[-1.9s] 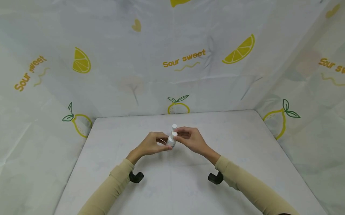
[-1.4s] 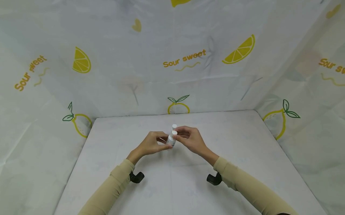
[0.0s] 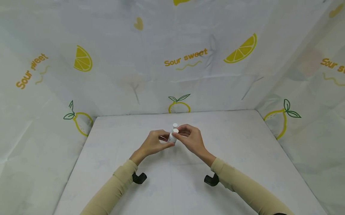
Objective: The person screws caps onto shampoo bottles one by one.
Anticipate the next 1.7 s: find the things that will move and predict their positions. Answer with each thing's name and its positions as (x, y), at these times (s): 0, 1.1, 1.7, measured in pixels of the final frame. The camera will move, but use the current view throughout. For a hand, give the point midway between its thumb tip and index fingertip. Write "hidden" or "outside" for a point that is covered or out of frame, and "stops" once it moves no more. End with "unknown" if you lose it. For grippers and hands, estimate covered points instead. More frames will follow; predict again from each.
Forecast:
small white shampoo bottle with cap: (172, 137) (176, 144) (176, 148)
left hand: (178, 141) (180, 147) (180, 151)
right hand: (179, 132) (188, 139) (193, 144)

